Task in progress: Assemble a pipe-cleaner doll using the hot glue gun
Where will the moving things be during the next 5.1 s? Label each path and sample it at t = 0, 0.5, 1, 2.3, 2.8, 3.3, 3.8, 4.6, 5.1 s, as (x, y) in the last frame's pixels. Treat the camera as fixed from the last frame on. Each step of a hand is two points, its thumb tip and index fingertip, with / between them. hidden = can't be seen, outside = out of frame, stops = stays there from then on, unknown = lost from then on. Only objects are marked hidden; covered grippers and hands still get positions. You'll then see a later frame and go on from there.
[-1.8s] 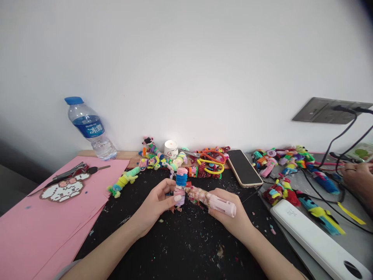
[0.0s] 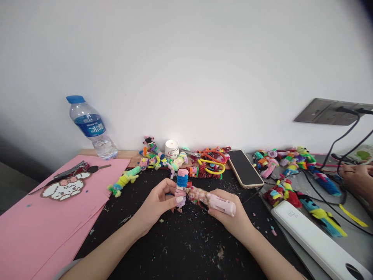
left hand: (183, 197)/(179, 193) (181, 192)/(179, 189) (182, 194)/(181, 193) (180, 192)/(182, 191) (180, 193)/(182, 192) (181, 194)/(182, 194) (179, 192)/(182, 191) (177, 191)/(177, 191) (175, 188)/(176, 191)

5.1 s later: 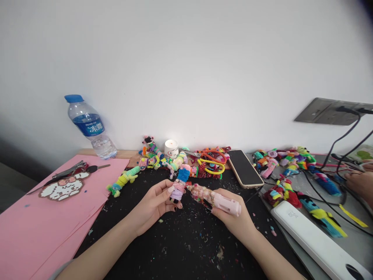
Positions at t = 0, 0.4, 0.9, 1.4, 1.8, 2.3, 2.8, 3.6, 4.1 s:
left hand: (174, 188)/(175, 191) (177, 191)/(177, 193) (178, 191)/(176, 193) (177, 191)/(175, 193) (178, 193)/(175, 192) (179, 194)/(176, 192) (179, 194)/(176, 191) (178, 193)/(176, 191) (177, 191)/(180, 192)

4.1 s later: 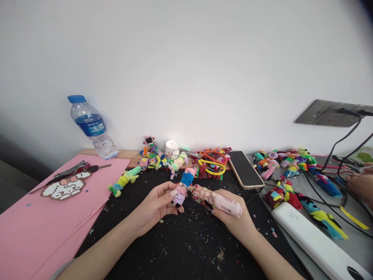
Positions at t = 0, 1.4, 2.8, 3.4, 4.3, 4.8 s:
pink and blue pipe-cleaner doll: (184, 187) (160, 165) (185, 190) (183, 193) (184, 195) (183, 192)
pink hot glue gun: (217, 200) (227, 199) stops
small blue pipe-cleaner piece: hidden (164, 198) (194, 197) (191, 199) (191, 201) (191, 194)
left hand: (178, 191)/(181, 192) (154, 172)/(156, 171) (183, 201)/(182, 190) (181, 196)/(184, 190) (182, 201)/(186, 189) (182, 199)/(181, 190)
right hand: (213, 208)/(211, 203) (182, 204)/(179, 203) (198, 197)/(194, 196) (196, 201)/(192, 203) (196, 202)/(194, 208) (197, 200)/(195, 194)

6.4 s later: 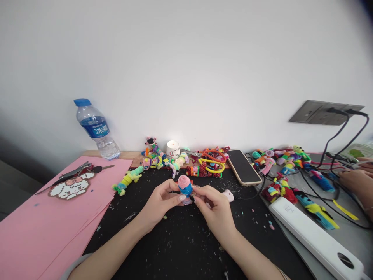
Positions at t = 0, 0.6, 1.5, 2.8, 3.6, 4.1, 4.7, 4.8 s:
pink and blue pipe-cleaner doll: (185, 189) (186, 188) (167, 169) (165, 180) stops
left hand: (185, 196)/(182, 193) (186, 195)/(181, 192) (167, 175)/(162, 173) (187, 196)/(189, 205) (187, 196)/(186, 196) (182, 195)/(184, 193) (183, 197)/(188, 194) (183, 198)/(187, 195)
right hand: (195, 196)/(190, 191) (195, 198)/(191, 189) (199, 195)/(196, 185) (197, 197)/(192, 187) (195, 198)/(191, 188) (197, 195)/(189, 189) stops

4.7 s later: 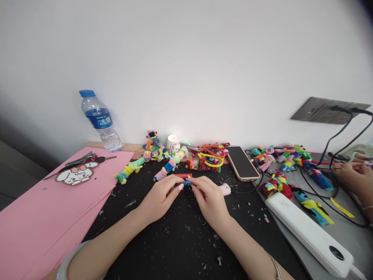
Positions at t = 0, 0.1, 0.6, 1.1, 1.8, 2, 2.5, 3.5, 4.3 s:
left hand: (181, 186)/(186, 185) (181, 187)/(186, 186) (182, 191)/(185, 186) (181, 189)/(184, 188) (181, 190)/(181, 194) (181, 190)/(181, 195) (181, 191)/(179, 198) (181, 191)/(185, 187) (181, 187)/(184, 184)
right hand: (194, 186)/(186, 180) (194, 186)/(186, 181) (195, 186)/(186, 183) (192, 188)/(184, 186) (192, 189)/(185, 189) (192, 190)/(185, 189) (192, 190)/(187, 194) (193, 190)/(188, 189) (195, 186)/(189, 183)

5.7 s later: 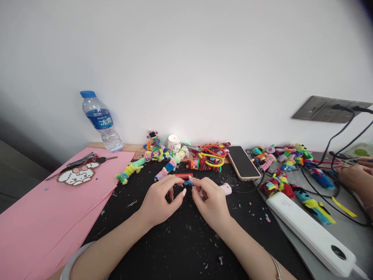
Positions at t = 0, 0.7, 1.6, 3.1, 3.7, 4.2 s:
pink and blue pipe-cleaner doll: (166, 170) (166, 170) (166, 170) (167, 170) (173, 169) (185, 182)
left hand: (181, 191)/(185, 185) (181, 184)/(184, 182) (181, 184)/(186, 186) (165, 175)/(166, 164) (179, 178)/(170, 161) (188, 195)/(183, 172)

